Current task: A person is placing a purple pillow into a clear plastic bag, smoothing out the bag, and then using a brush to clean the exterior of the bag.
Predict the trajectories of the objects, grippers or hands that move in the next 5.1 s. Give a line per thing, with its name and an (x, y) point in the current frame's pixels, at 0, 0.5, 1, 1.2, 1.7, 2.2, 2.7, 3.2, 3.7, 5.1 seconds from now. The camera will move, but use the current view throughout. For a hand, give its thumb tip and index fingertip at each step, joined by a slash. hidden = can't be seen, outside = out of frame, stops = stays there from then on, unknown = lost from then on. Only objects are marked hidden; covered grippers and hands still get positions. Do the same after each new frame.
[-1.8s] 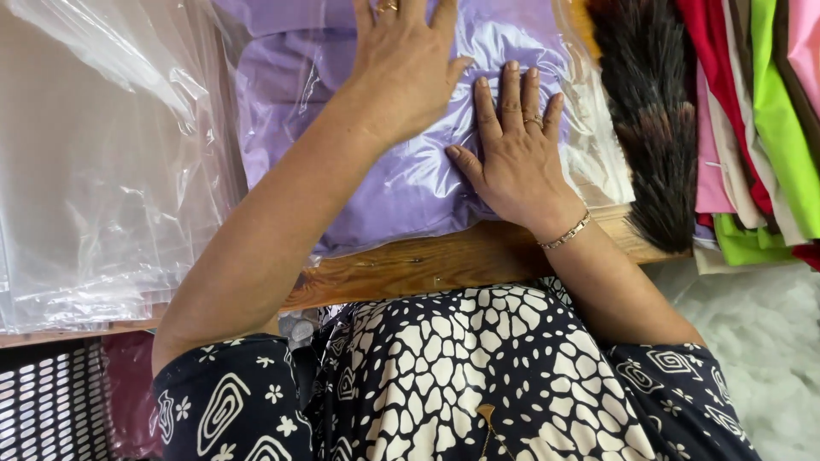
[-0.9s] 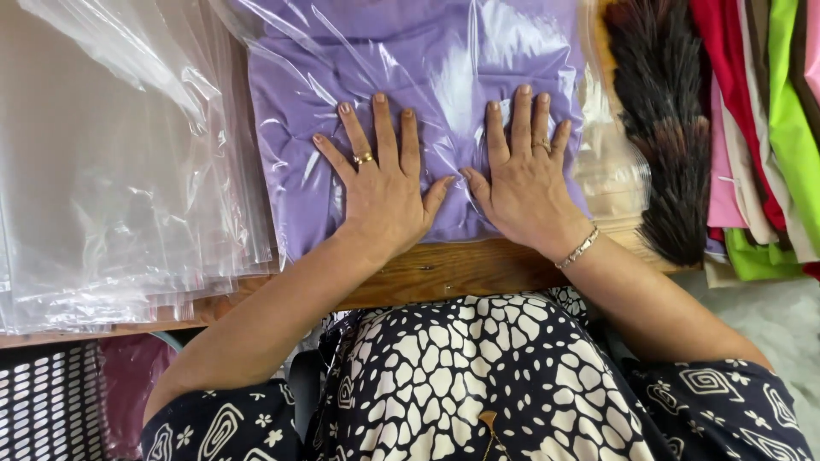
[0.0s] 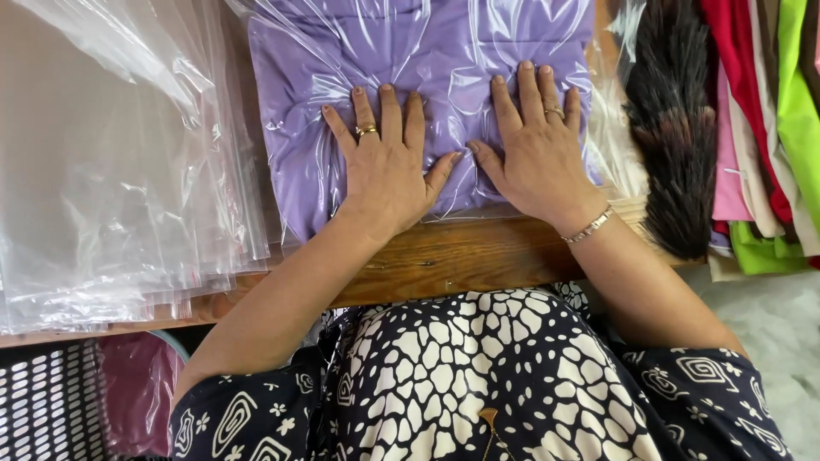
purple pillow in clear plastic bag: (423, 79) (420, 83) (407, 68) (410, 67) (412, 64) (417, 59) (417, 61) (417, 61) (419, 62) (423, 72)
black feather duster: (671, 122) (671, 122) (671, 122) (671, 122) (671, 122) (671, 122) (666, 84) (685, 20) (538, 64) (534, 111)
left hand: (456, 154)/(415, 94) (480, 87)/(449, 10) (470, 86)/(454, 20) (475, 85)/(456, 18) (473, 88)/(453, 16) (475, 92)/(455, 18) (474, 91)/(453, 16) (474, 90)/(454, 16) (478, 93)/(433, 3) (448, 102)/(435, 76)
right hand: (472, 142)/(498, 78) (499, 59)/outside (460, 80)/(499, 10) (486, 49)/outside (470, 83)/(473, 27) (493, 75)/(513, 15) (682, 57)/outside (699, 28)/outside (542, 58)/(528, 20) unknown

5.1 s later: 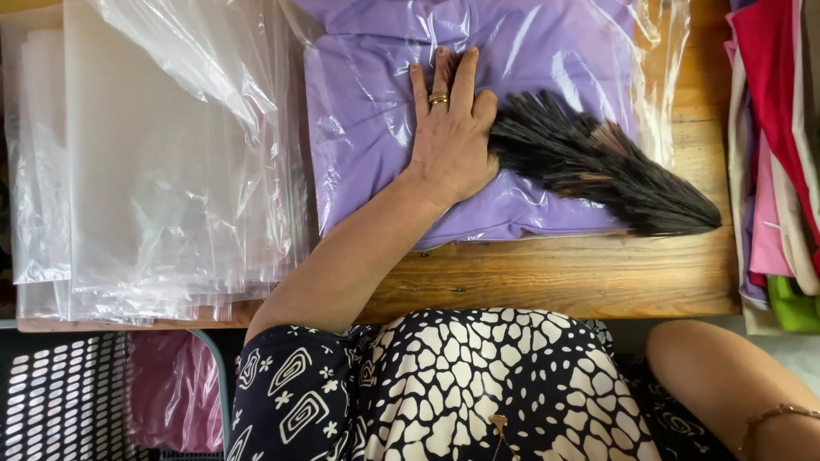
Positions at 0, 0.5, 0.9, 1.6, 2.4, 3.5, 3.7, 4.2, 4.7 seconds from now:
purple pillow in clear plastic bag: (471, 109) (469, 109) (468, 106) (475, 111) (477, 116) (557, 138) stops
black feather duster: (577, 154) (579, 154) (530, 144) (506, 64) (675, 67) (549, 114) (616, 91) (560, 110) (502, 142)
left hand: (493, 138)/(483, 114) (496, 137)/(483, 110) (508, 115)/(483, 100) (545, 223)/(547, 130) (518, 219)/(505, 127) (504, 118)/(489, 74) (495, 139)/(476, 84) (493, 141)/(471, 123) (485, 137)/(475, 86)

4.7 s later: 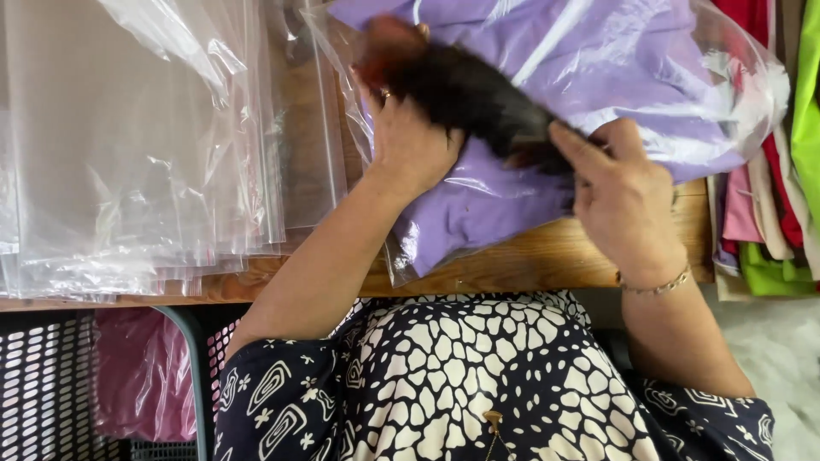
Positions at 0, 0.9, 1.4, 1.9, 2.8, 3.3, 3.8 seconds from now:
purple pillow in clear plastic bag: (538, 109) (526, 122) (534, 113) (526, 116) (525, 119) stops
black feather duster: (480, 102) (687, 18) outside (515, 51) (617, 15) (694, 11) (710, 22)
left hand: (464, 102)/(453, 47) (499, 131)/(469, 96) (524, 174)/(487, 127) (515, 166)/(475, 93) (492, 146)/(470, 84) (501, 147)/(474, 82) (496, 130)/(474, 84)
right hand: (603, 162)/(569, 121) (681, 84)/(711, 66) outside (607, 91)/(606, 67) (644, 72)/(651, 49) (704, 60)/(716, 50) (733, 55)/(725, 60)

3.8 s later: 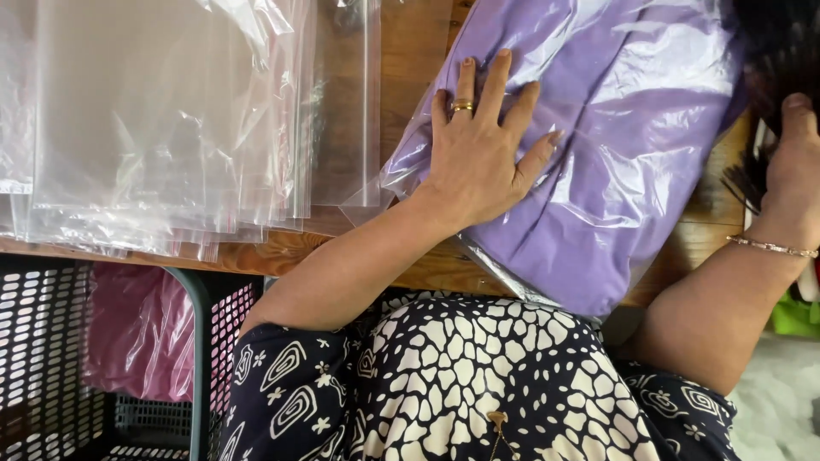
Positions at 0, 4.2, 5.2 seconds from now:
purple pillow in clear plastic bag: (583, 134) (547, 124) (546, 121)
black feather duster: (779, 51) (734, 54) (725, 84)
left hand: (552, 136)/(532, 84) (609, 201)/(601, 135) (588, 204)/(562, 117)
right hand: (800, 90)/(785, 93) (753, 113)/(790, 63) (755, 161)/(763, 126)

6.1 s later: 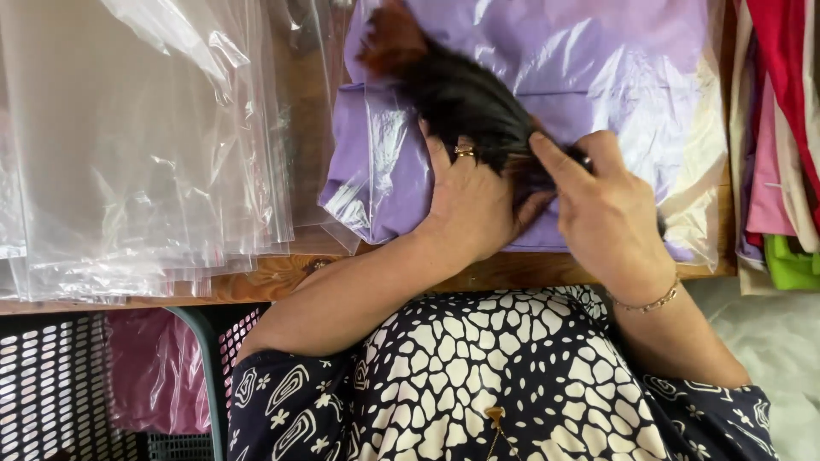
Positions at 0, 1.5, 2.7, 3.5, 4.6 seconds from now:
black feather duster: (471, 102) (687, 55) (530, 106) (599, 73) (652, 58)
left hand: (547, 192)/(537, 139) (564, 193)/(525, 110) (559, 190)/(517, 128) (561, 193)/(523, 113) (562, 193)/(525, 113)
right hand: (569, 175)/(541, 136) (714, 148)/(721, 109) (630, 177)/(616, 139) (678, 161)/(682, 127) (701, 160)/(712, 119)

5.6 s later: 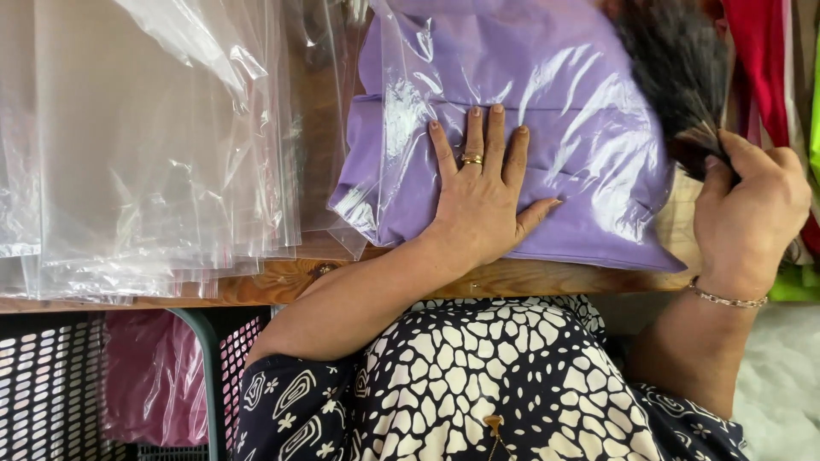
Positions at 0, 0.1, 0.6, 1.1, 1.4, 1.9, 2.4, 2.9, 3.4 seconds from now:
black feather duster: (676, 77) (673, 70) (664, 69) (569, 92) (663, 67) (625, 74) (541, 106) (738, 84) (673, 53)
left hand: (557, 200)/(525, 126) (557, 200)/(522, 125) (558, 202)/(525, 126) (559, 202)/(524, 126) (559, 203)/(525, 126) (560, 203)/(526, 126) (559, 202)/(522, 126) (537, 176)/(492, 75) (455, 60)/(357, 22)
right hand: (716, 165)/(727, 130) (716, 161)/(724, 124) (699, 160)/(712, 132) (643, 174)/(643, 146) (704, 160)/(714, 131) (677, 164)/(683, 136) (633, 182)/(630, 149) (724, 140)/(752, 125) (670, 100)/(670, 104)

